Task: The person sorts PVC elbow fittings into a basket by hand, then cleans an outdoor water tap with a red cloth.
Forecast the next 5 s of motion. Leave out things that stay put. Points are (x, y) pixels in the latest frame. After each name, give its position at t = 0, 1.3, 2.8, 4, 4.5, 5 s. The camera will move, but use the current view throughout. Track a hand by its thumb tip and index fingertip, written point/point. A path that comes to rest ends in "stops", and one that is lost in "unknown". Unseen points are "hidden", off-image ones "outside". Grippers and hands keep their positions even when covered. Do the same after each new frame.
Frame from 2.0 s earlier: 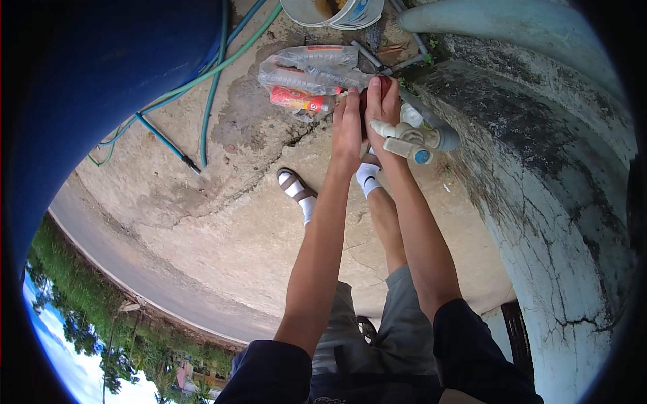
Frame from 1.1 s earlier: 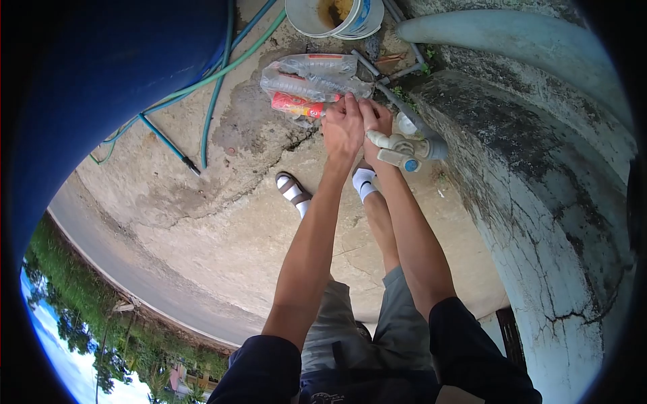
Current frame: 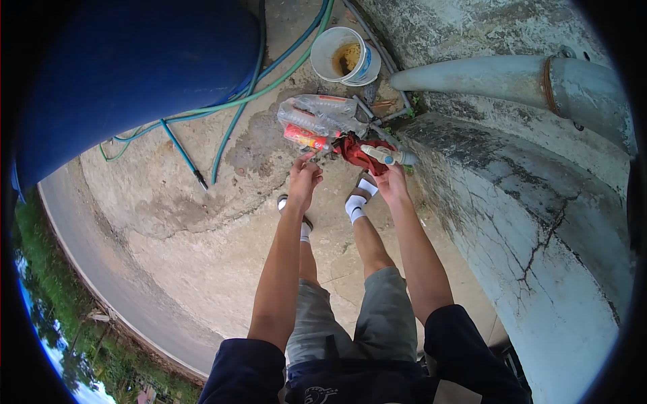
red cloth: (360, 154) (350, 148) (350, 147) (341, 141) (346, 145) (350, 151)
left hand: (316, 164)/(313, 156) (335, 132)/(340, 127) (333, 133)/(325, 130) (334, 145)/(335, 152) (330, 137)/(340, 139) (333, 141)/(329, 138)
right hand: (381, 156)/(380, 148) (383, 144)/(372, 139) (364, 139)/(363, 140) (340, 153)/(351, 139) (372, 139)/(361, 146) (379, 139)/(378, 137)

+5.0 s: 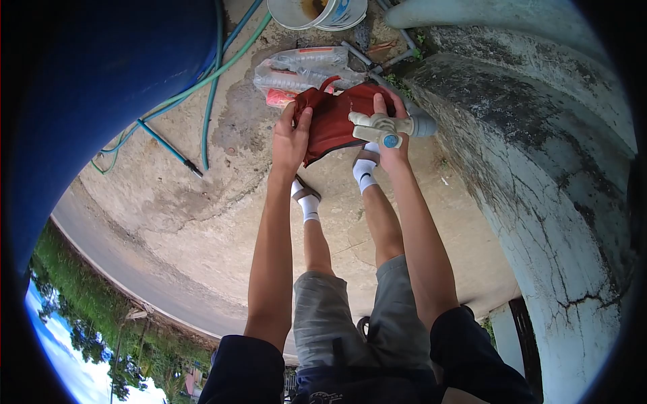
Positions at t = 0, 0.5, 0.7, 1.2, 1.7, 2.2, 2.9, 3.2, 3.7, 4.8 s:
red cloth: (338, 119) (335, 108) (349, 100) (350, 103) (343, 112) (351, 93) (325, 93) (337, 98) (354, 96) (343, 110)
left hand: (311, 110)/(307, 105) (310, 90)/(319, 81) (338, 79)/(355, 93) (334, 84)/(335, 77) (340, 86)/(351, 88) (349, 88)/(347, 73) (335, 78)/(328, 74) (326, 75)/(323, 66) (344, 78)/(343, 73) (332, 87)/(352, 87)
right hand: (377, 97)/(376, 93) (381, 91)/(361, 83) (368, 92)/(354, 83) (362, 100)/(343, 95) (350, 82)/(343, 87) (357, 84)/(340, 77) (341, 75)/(331, 85) (340, 77)/(324, 77) (353, 81)/(341, 85) (364, 145)/(371, 122)

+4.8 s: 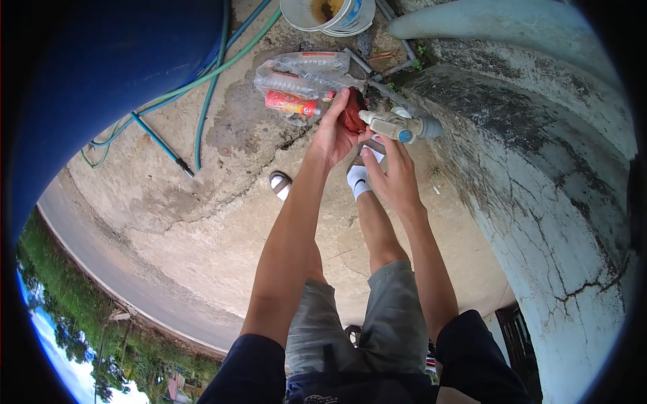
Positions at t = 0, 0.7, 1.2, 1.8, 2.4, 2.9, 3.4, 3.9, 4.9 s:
red cloth: (352, 111) (321, 133) (179, 281) outside hidden hidden hidden outside hidden
left hand: (343, 87)/(361, 90) (310, 112)/(314, 109) (165, 268)/(170, 269) unknown
right hand: (371, 146)/(378, 124) (380, 133)/(414, 140) (370, 207)/(423, 167) unknown

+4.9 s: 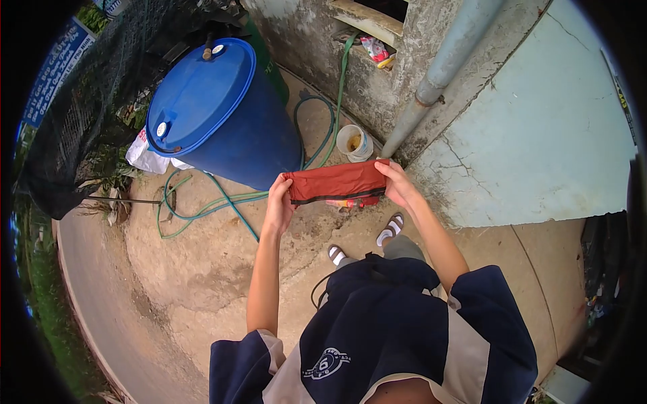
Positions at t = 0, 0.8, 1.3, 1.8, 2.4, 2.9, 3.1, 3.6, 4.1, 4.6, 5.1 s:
red cloth: (337, 183) (335, 189) (330, 195) (333, 197) (335, 177) (354, 207) (338, 201) (324, 187) (342, 168) (326, 153) (323, 146)
left hand: (293, 181)/(299, 177) (330, 186)/(323, 177) (317, 189)/(317, 179) (319, 191)/(322, 185) (344, 192)/(338, 171) (334, 199)/(344, 189) (327, 192)/(333, 184) (322, 198)/(312, 197) (328, 156)/(328, 153) (315, 153)/(316, 147) (330, 157)/(322, 153)
right hand: (376, 165)/(366, 165) (338, 178)/(335, 172) (342, 188)/(337, 177) (353, 198)/(339, 197) (328, 200)/(332, 178) (358, 182)/(331, 212) (340, 218)/(330, 222) (335, 187)/(333, 183) (333, 167)/(332, 166) (327, 168)/(332, 164) (327, 141)/(325, 134)

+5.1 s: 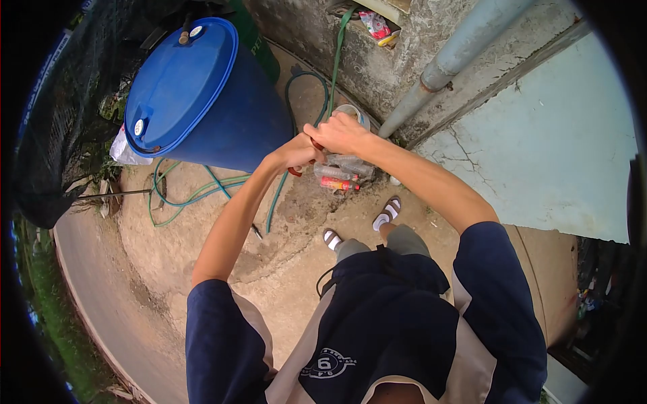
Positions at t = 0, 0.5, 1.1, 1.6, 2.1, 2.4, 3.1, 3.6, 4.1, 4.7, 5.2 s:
red cloth: (316, 144) (314, 140) (336, 144) (326, 149) (327, 150) (323, 136) (326, 135) (365, 149) (339, 150) (334, 163) (350, 141)
left hand: (324, 159)/(316, 154) (324, 149)/(317, 150) (321, 125)/(324, 121) (309, 151)/(315, 143) (338, 164)/(328, 164) (339, 143)/(329, 145) (334, 144)/(327, 143) (350, 121)/(353, 118) (324, 155)/(321, 151) (350, 176)/(337, 174) (363, 154)/(352, 150)
right hand: (321, 138)/(318, 130) (315, 129)/(313, 122) (337, 124)/(318, 138) (331, 168)/(333, 165) (334, 143)/(331, 135) (321, 124)/(323, 120) (327, 119)/(328, 115) (346, 136)/(331, 146) (344, 167)/(355, 165) (338, 153)/(339, 145) (345, 128)/(352, 124)

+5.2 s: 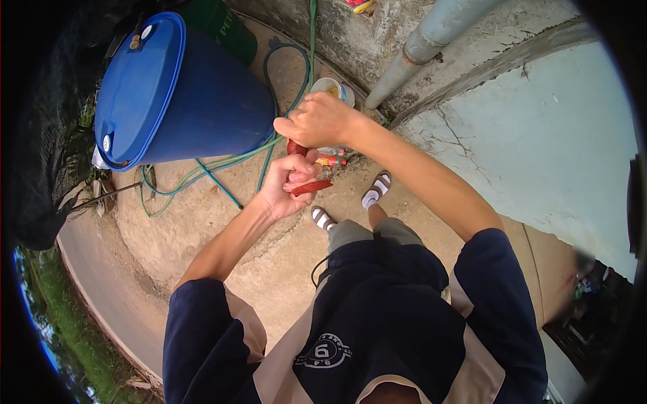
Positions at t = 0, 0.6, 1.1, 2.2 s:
red cloth: (297, 148) (288, 146) (205, 115) (399, 345)
left hand: (311, 166)/(298, 162) (301, 168)/(295, 160) (192, 135)/(178, 106) (341, 218)/(345, 207)
right hand: (294, 129)/(301, 125) (292, 125)/(295, 121) (219, 126)/(222, 103) (391, 353)/(393, 354)

